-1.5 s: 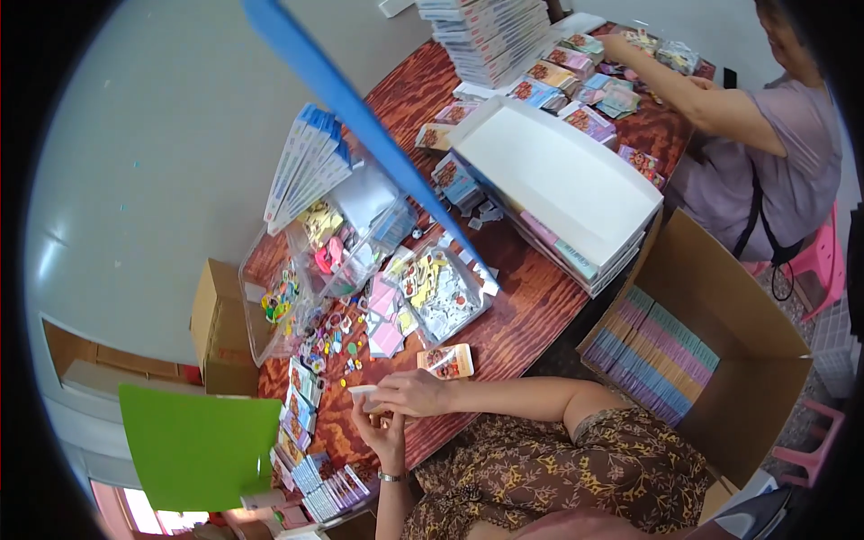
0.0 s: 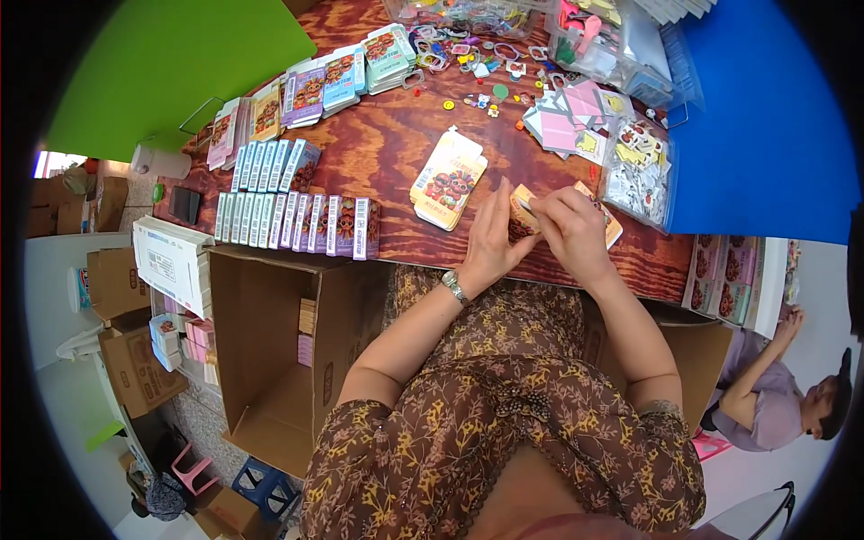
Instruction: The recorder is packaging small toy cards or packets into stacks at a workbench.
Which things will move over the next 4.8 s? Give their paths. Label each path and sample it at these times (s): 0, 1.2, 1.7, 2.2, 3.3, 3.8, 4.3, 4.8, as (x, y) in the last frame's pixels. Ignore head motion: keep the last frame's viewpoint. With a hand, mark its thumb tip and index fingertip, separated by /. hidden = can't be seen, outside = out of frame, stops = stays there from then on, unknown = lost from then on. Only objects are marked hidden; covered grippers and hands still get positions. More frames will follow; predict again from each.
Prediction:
small orange printed carton: (527, 215) (555, 215) (551, 203) stops
small orange printed carton: (450, 177) (453, 158) (450, 161) (457, 166) (490, 202) (488, 210) (500, 219) (495, 219)
left hand: (532, 236)/(502, 178) (469, 190)/(425, 139) (462, 176)/(415, 134) (481, 183)/(429, 132) (505, 219)/(459, 169) (506, 226)/(469, 184) (510, 233)/(485, 197) (515, 237)/(482, 189)
right hand: (540, 216)/(535, 203) (558, 185)/(548, 160) (507, 193)/(498, 167) (498, 195)/(496, 164) (497, 220)/(492, 195) (504, 225)/(512, 207) (514, 227)/(516, 217) (516, 214)/(513, 204)

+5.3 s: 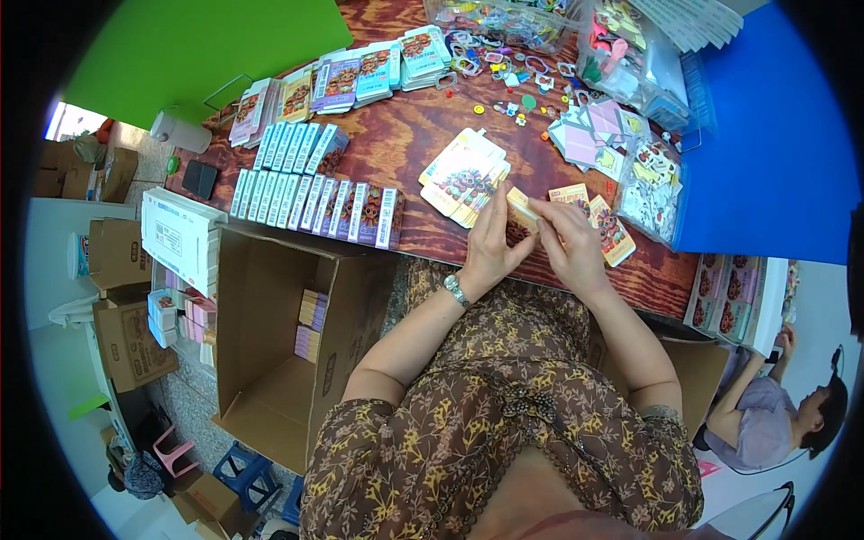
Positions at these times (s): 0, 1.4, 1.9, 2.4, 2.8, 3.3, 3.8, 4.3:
small orange printed carton: (521, 219) (558, 208) (552, 190) stops
small orange printed carton: (463, 171) (472, 159) (497, 209) (526, 218) stops
left hand: (532, 236)/(499, 181) (479, 183)/(440, 135) (521, 224)/(484, 177) (524, 237)/(505, 184) (529, 236)/(509, 196) (538, 246)/(518, 201) (532, 243)/(498, 182) (532, 238)/(492, 179)
right hand: (541, 224)/(535, 204) (554, 185)/(555, 151) (529, 223)/(531, 195) (543, 207)/(541, 194) (535, 232)/(540, 213) (545, 214)/(537, 207) (539, 223)/(534, 209) (542, 230)/(543, 216)

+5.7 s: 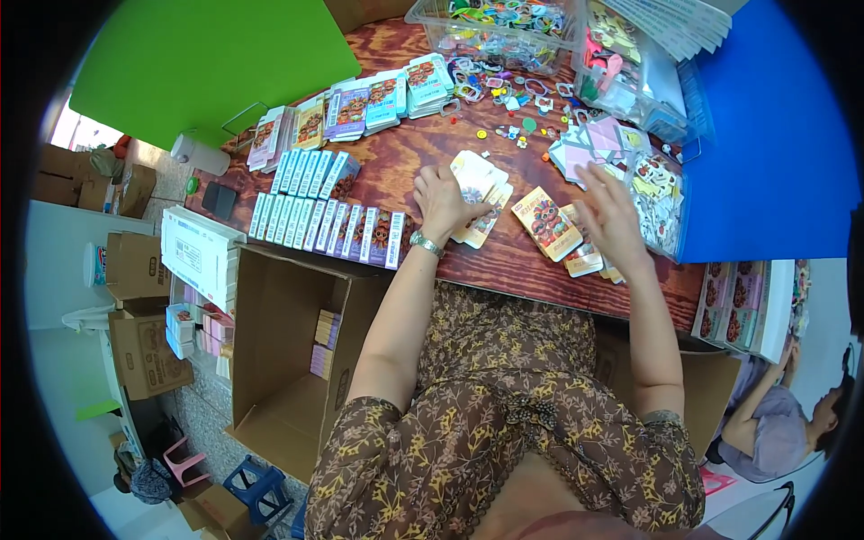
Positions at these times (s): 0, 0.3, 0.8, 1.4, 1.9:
small orange printed carton: (474, 184) (494, 200) (519, 234) stops
left hand: (485, 211)/(443, 166) (513, 223)/(468, 184) (527, 256)/(506, 218) (528, 263)/(496, 208) (527, 256)/(486, 200)
right hand: (582, 202)/(584, 169) (533, 228)/(529, 197) (535, 248)/(536, 232) (532, 240)/(528, 229) (534, 246)/(529, 223)

